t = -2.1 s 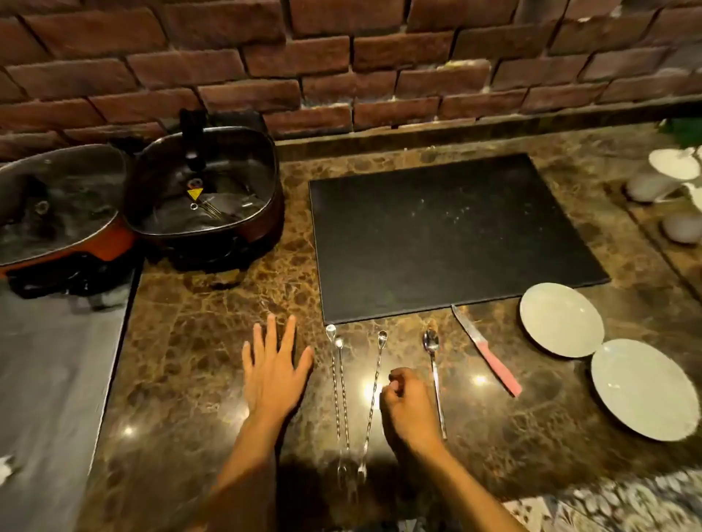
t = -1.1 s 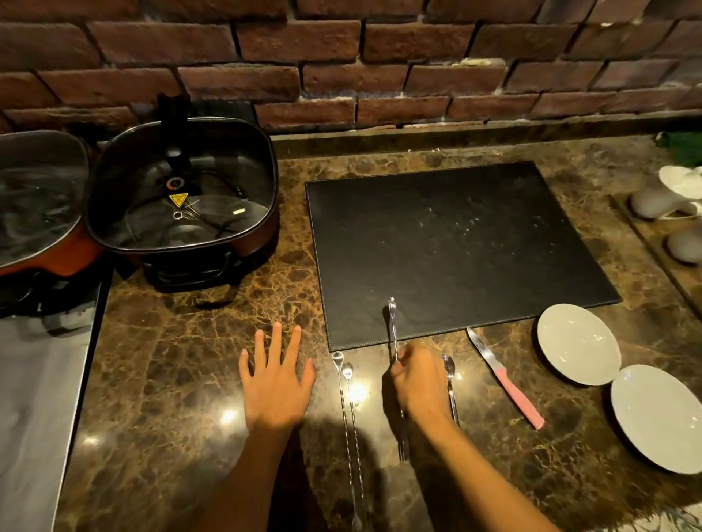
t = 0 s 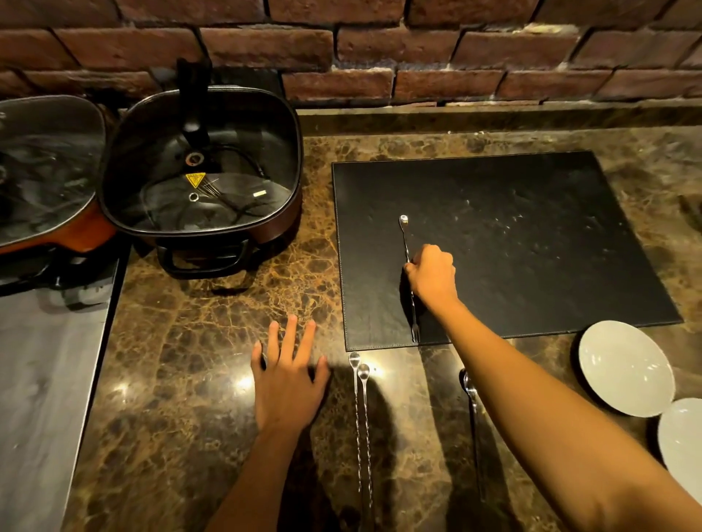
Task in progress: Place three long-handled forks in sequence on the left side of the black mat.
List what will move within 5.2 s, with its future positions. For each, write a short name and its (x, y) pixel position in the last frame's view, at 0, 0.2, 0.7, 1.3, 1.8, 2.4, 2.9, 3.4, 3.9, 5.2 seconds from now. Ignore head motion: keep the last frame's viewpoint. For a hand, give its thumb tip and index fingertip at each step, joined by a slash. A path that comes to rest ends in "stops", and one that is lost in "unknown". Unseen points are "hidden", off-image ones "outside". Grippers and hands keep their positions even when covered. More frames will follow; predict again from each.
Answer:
long twisted metal fork: (366, 439) (366, 439) (369, 454) (387, 411) (377, 285) (378, 279) (361, 300) stops
long twisted metal fork: (358, 433) (358, 433) (358, 433) (358, 433) (358, 433) (358, 433) (358, 433) (357, 432) (375, 409) (357, 269)
right hand: (413, 264)/(419, 268) (415, 301)/(414, 302) (386, 451)/(369, 447) (393, 396)/(388, 394) (385, 271)/(384, 274) (388, 265)/(388, 267) (369, 372)/(362, 376) (374, 437)/(356, 425) (384, 423)/(372, 421) (359, 259)/(361, 254)

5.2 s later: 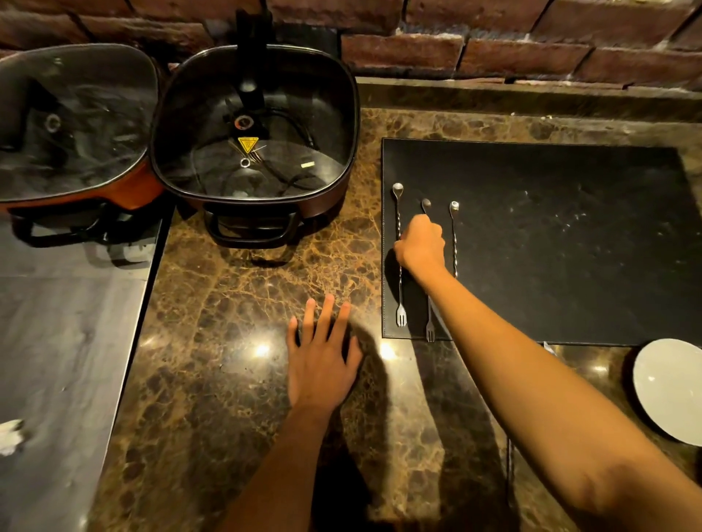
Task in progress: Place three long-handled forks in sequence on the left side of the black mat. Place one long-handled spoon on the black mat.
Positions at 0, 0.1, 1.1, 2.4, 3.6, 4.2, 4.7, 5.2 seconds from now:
long twisted metal fork: (429, 302) (429, 302) (425, 266) stops
long-handled metal spoon: (510, 455) (510, 455) (510, 455) (510, 455) (510, 455) (510, 455) (527, 432) (527, 304)
left hand: (352, 337)/(341, 305) (351, 337)/(342, 305) (351, 339)/(341, 306) (348, 338)/(338, 306) (350, 340)/(339, 305) (439, 386)/(437, 348) (481, 406)/(490, 364) (488, 412)/(490, 366)
right hand: (404, 244)/(409, 239) (405, 246)/(407, 243) (434, 263)/(435, 265) (459, 262)/(464, 263) (454, 259)/(460, 267) (544, 421)/(542, 424) (520, 429)/(518, 424) (524, 306)/(526, 308)

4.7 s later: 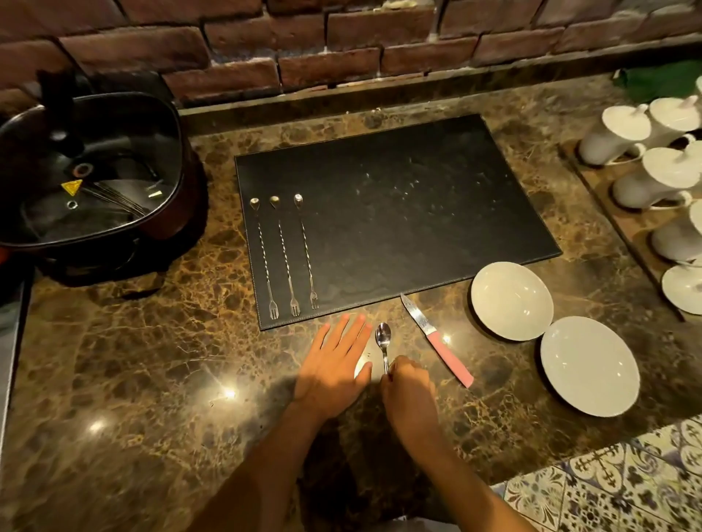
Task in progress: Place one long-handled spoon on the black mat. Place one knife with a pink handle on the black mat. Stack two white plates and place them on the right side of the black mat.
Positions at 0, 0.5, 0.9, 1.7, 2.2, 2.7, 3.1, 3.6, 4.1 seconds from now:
long-handled metal spoon: (387, 371) (365, 266) (350, 247) stops
knife with pink handle: (435, 340) (435, 340) (435, 340) (435, 340) (436, 340) (436, 309) (406, 237) (398, 235) (398, 238)
left hand: (364, 365)/(364, 326) (369, 368)/(365, 328) (369, 366)/(364, 331) (368, 364)/(364, 329) (393, 367)/(389, 333) (412, 361)/(410, 323) (435, 345)/(432, 319) (433, 339)/(430, 320) (429, 344)/(430, 312)
right hand: (392, 372)/(391, 369) (369, 268)/(373, 269) (353, 243)/(359, 245) (375, 239)/(379, 248) (433, 343)/(445, 347) (438, 328)/(444, 329) (407, 243)/(414, 244) (398, 241)/(407, 237) (443, 238)/(444, 247)

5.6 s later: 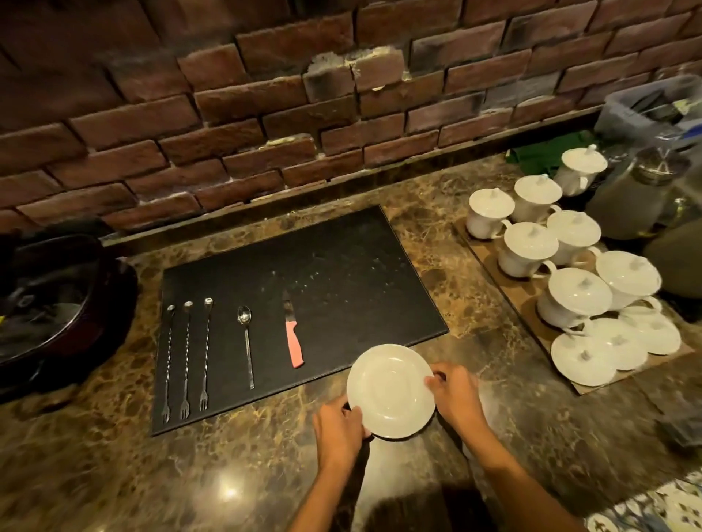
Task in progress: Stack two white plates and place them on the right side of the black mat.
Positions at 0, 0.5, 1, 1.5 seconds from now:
white plate: (391, 390) (392, 391) (364, 308) (365, 300)
white plate: (391, 394) (392, 392) (364, 307) (364, 299)
left hand: (351, 413)/(367, 407) (358, 408)/(367, 394) (334, 321)/(343, 308) (342, 307)/(347, 297)
right hand: (430, 378)/(423, 373) (431, 380)/(423, 383) (400, 297)/(398, 303) (396, 289)/(393, 296)

